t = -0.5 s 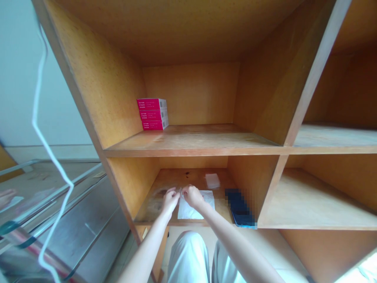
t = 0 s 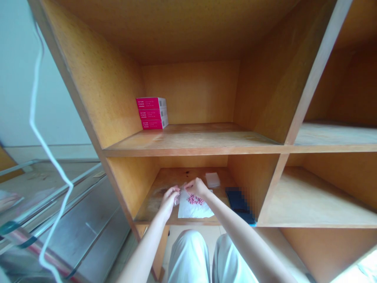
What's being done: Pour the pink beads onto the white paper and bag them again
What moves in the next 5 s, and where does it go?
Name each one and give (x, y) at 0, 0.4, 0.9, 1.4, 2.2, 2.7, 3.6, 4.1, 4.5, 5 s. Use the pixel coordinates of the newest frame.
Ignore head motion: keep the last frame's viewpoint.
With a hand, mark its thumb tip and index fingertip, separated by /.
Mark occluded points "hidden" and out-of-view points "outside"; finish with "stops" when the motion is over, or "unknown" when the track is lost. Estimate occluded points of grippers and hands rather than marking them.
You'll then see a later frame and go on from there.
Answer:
small clear plastic bag: (181, 193) (184, 191) (182, 187) (182, 189) (181, 189) (180, 190) (185, 191) (190, 192) stops
left hand: (180, 192)/(179, 192) (180, 193)/(178, 187) (176, 190)/(175, 185) (189, 197)/(188, 189) (182, 191)/(182, 182) (180, 191)/(179, 185) (186, 194)/(185, 187) (194, 196)/(194, 189) stops
right hand: (187, 189)/(184, 192) (187, 188)/(184, 187) (185, 186)/(189, 190) (184, 186)/(184, 187) (184, 189)/(186, 191) (197, 181)/(194, 183) (210, 185)/(201, 183) (205, 185)/(197, 185) (204, 186)/(196, 185) (211, 186)/(201, 184)

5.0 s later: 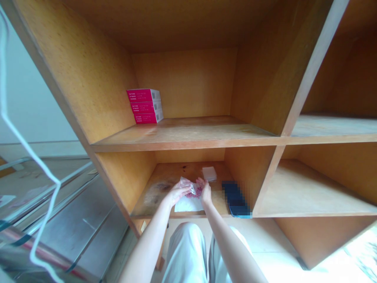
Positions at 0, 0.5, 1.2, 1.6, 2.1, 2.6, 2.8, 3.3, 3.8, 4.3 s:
small clear plastic bag: (187, 186) (180, 184) (182, 180) (184, 180) (186, 181) (185, 185) (186, 189) (186, 192) (187, 195) (188, 195)
left hand: (191, 188)/(190, 183) (180, 186)/(180, 180) (182, 186)/(180, 174) (174, 180)/(179, 177) (175, 182)/(178, 178) (178, 183)/(181, 183) (179, 186)/(181, 186) (185, 184)/(186, 184) (185, 187)/(186, 186) (188, 188)/(189, 189)
right hand: (207, 180)/(197, 178) (205, 181)/(198, 178) (193, 182)/(191, 182) (194, 182)/(192, 183) (196, 181)/(195, 182) (196, 181)/(195, 183) (197, 181)/(195, 183) (193, 185)/(193, 189) stops

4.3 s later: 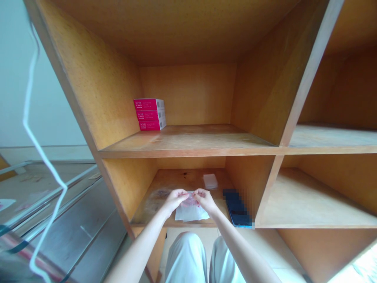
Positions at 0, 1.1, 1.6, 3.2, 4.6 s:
left hand: (190, 195)/(190, 196) (189, 198)/(185, 200) (185, 192)/(183, 194) (173, 199)/(172, 193) (176, 200)/(178, 195)
right hand: (193, 195)/(194, 198) (192, 196)/(192, 202) (195, 192)/(194, 196) (210, 174)/(211, 170) (214, 192)/(214, 185)

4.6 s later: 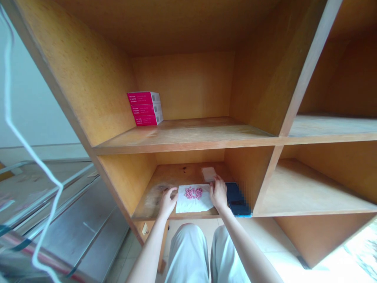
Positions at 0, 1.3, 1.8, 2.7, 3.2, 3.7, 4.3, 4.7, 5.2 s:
small clear plastic bag: hidden (208, 173) (207, 171) (206, 166) (194, 176) (186, 183) (189, 193) stops
left hand: (176, 195)/(177, 190) (176, 195)/(180, 192) (176, 195)/(180, 192) (174, 193)/(176, 190) (183, 180)/(181, 180) (182, 180)/(181, 179) (187, 184)/(187, 187) stops
right hand: (213, 185)/(213, 179) (211, 177)/(207, 175) unknown

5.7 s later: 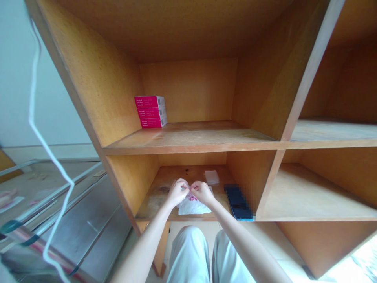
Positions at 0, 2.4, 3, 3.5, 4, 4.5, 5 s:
left hand: (186, 189)/(187, 191) (191, 199)/(191, 182) (188, 195)/(187, 184) (187, 197)/(183, 187) stops
right hand: (193, 190)/(191, 193) (188, 192)/(188, 193) (200, 182)/(198, 183) (203, 192)/(202, 195) (204, 193)/(202, 195) (187, 188)/(186, 190) (200, 186)/(197, 189)

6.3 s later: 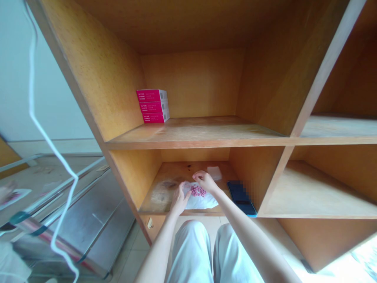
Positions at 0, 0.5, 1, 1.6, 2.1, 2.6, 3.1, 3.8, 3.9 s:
right hand: (195, 177)/(193, 180) (207, 192)/(204, 194) (205, 187)/(203, 189) (194, 181)/(193, 183) (205, 194)/(205, 194) (193, 180)/(192, 182) (204, 187)/(202, 190) stops

